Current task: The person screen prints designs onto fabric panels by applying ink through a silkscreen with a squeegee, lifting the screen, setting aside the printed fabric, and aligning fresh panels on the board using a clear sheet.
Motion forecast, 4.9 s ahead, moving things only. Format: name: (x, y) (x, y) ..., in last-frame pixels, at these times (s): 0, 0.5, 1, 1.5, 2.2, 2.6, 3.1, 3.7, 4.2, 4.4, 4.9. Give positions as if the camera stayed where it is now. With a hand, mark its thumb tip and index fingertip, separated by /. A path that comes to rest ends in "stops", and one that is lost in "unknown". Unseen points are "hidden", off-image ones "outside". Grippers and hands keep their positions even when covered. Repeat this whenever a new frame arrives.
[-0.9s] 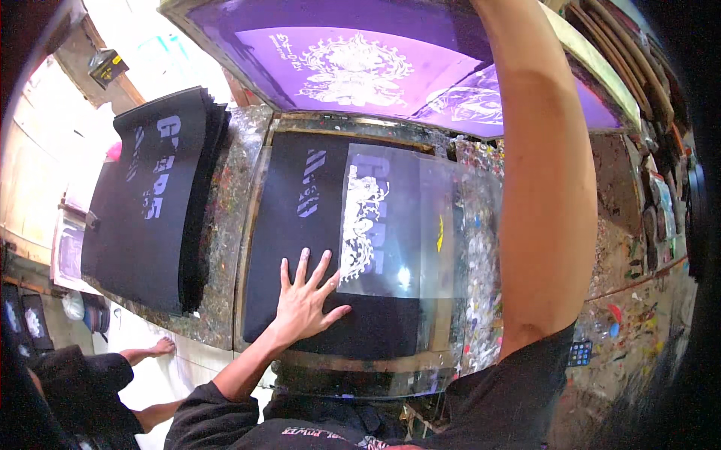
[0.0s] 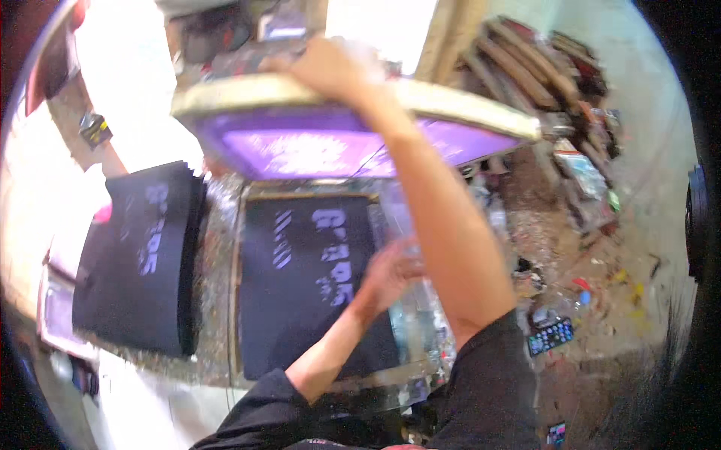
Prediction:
wood-framed purple silkscreen: (349, 133) (390, 250) (347, 265) (341, 263) (341, 263) (345, 266) (334, 155) (373, 135) (357, 137) (335, 142) (355, 125)
wooden squeegee: (304, 56) (322, 280) (326, 277) (301, 250) (322, 304) (325, 324) (276, 88) (311, 61) (292, 66) (291, 63) (289, 54)
clear alignment sheet with white design: (411, 247) (482, 237) stops
black fabric panel with lettering: (315, 281) (315, 281) (315, 281) (315, 281) (315, 281) (315, 281) (312, 289) (300, 293) (126, 299) stops
black fabric panel with lettering: (135, 261) (135, 261) (135, 261) (135, 261) (135, 261) (135, 261) (135, 261) (135, 261) (309, 308) (284, 284) (322, 274)
left hand: (395, 254)/(410, 242) (245, 308)/(243, 291) (277, 341)/(281, 337) (286, 266)/(272, 248) (293, 315)/(277, 301) (277, 350)/(235, 305) (271, 198)/(265, 190) (223, 181)/(223, 182) (311, 241)/(309, 232) (485, 311)/(493, 286) (345, 326)/(329, 295)
right hand: (267, 69)/(313, 67) (291, 288)/(314, 260) (321, 280)/(325, 271) (318, 259)/(327, 244) (355, 304)/(363, 299) (325, 335)/(345, 320) (309, 99)/(356, 81) (324, 58)/(369, 68) (319, 62)/(368, 71) (289, 69)/(342, 71) (308, 44)/(348, 49)

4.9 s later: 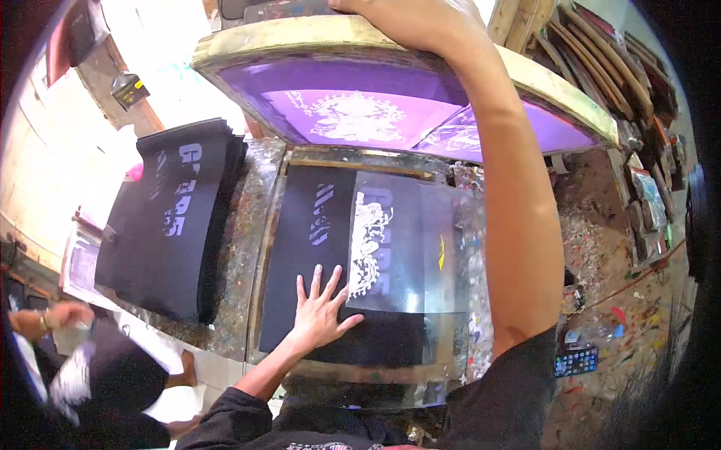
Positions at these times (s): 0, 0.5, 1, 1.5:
wood-framed purple silkscreen: (400, 99) (393, 103) (393, 101) (436, 207)
wooden squeegee: (321, 9) (321, 55) (323, 110) (326, 170)
black fabric panel with lettering: (344, 264) (342, 256) (346, 258) (365, 324)
left hand: (362, 316)/(350, 280) (362, 311)/(352, 273) (375, 309)/(353, 266) (258, 246)/(253, 215)
right hand: outside/(396, 10) outside outside (321, 180)/(370, 150)

